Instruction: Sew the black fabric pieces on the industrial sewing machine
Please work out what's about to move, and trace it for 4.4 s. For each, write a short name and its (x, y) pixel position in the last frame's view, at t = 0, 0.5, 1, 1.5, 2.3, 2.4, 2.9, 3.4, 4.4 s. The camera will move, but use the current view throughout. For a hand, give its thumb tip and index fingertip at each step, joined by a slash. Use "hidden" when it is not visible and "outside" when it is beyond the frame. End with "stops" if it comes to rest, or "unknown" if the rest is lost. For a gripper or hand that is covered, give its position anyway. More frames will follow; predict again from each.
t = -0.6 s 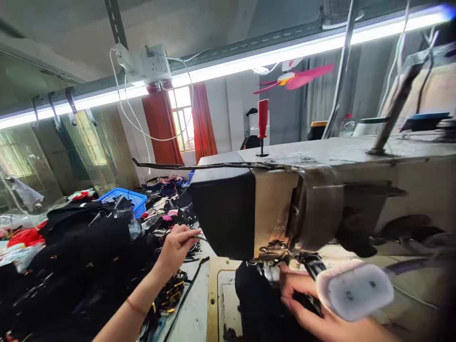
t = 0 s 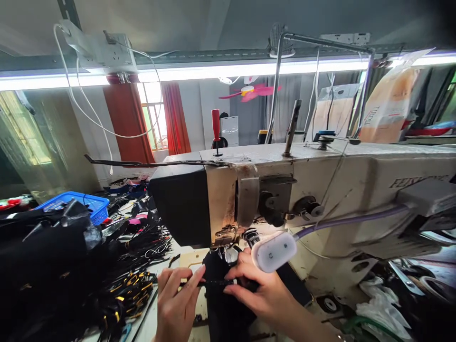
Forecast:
black fabric garment piece: (224, 304) (224, 304) (227, 315) (227, 314) (227, 314) (227, 314) (227, 314) (227, 314) (224, 305)
thin black strap with metal slider: (205, 282) (209, 279) (220, 294) (221, 293) (217, 282) stops
left hand: (192, 278)/(204, 266) (203, 280)/(210, 270) (211, 294)/(220, 295) (206, 302)/(215, 303) (215, 280)/(214, 281) (215, 281)/(215, 282) (210, 285)/(213, 282) (208, 289)/(213, 284) (205, 297)/(217, 298)
right hand: (226, 285)/(225, 284) (233, 275)/(224, 280) (239, 286)/(231, 293) (239, 287)/(230, 293) (226, 281)/(224, 286) (227, 282)/(225, 287) (228, 282)/(227, 288) (230, 282)/(229, 291) (233, 288)/(226, 292)

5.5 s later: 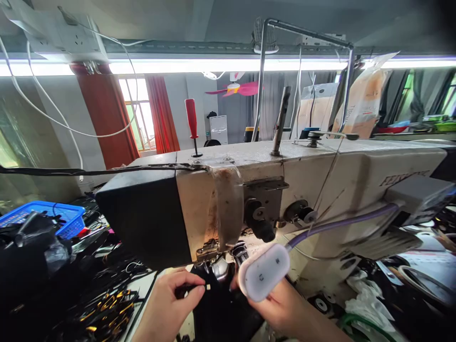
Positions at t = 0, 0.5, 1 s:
black fabric garment piece: (216, 314) (209, 310) (206, 310)
thin black strap with metal slider: (204, 286) (206, 276) (201, 272)
left hand: (201, 283)/(205, 285) (202, 277)/(202, 278) (203, 271)/(203, 281)

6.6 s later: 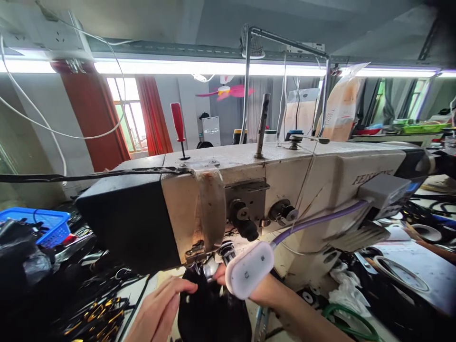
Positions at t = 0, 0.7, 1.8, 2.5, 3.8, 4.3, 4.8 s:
black fabric garment piece: (212, 312) (196, 311) (192, 306) (191, 306) (193, 306) (204, 309) (205, 309)
left hand: (177, 295)/(195, 291) (193, 273)/(195, 282) (191, 271)/(191, 279) (192, 270)/(193, 274) (189, 271)/(188, 274) (182, 297)/(201, 288) (185, 294)/(201, 288)

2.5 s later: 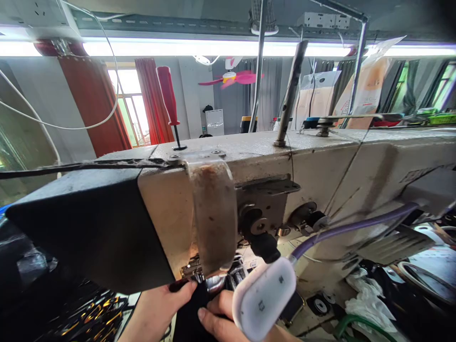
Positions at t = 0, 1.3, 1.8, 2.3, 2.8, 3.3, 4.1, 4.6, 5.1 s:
black fabric garment piece: (190, 320) (193, 318) (205, 325) (206, 326) (196, 329) (194, 334) outside (194, 330) outside
short black strap loop with gold hardware: hidden hidden hidden hidden hidden hidden (107, 302) (93, 283) (173, 292)
left hand: (192, 277)/(193, 280) (188, 277)/(188, 280) (180, 308)/(201, 300) (184, 305)/(202, 300) (171, 326)/(187, 313) outside (118, 299)/(116, 294) (97, 283)/(102, 276) (183, 300)/(186, 287)

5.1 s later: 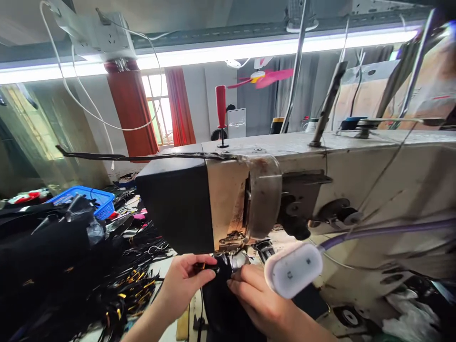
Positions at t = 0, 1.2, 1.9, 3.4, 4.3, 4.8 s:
black fabric garment piece: (227, 309) (218, 299) (217, 297) (229, 302) hidden hidden
left hand: (213, 274)/(214, 266) (220, 263)/(221, 264) (219, 259)/(220, 267) (215, 280)/(228, 281) outside (25, 302)/(23, 297)
right hand: (239, 285)/(228, 286) (241, 289)/(231, 289) (238, 294)/(226, 287) (240, 283)/(229, 281) unknown

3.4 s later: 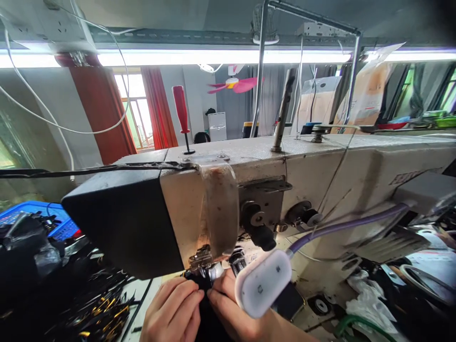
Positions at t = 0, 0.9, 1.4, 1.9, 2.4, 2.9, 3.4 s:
black fabric garment piece: (208, 318) hidden hidden (184, 318) stops
left hand: (191, 299)/(206, 297) outside outside outside outside outside outside

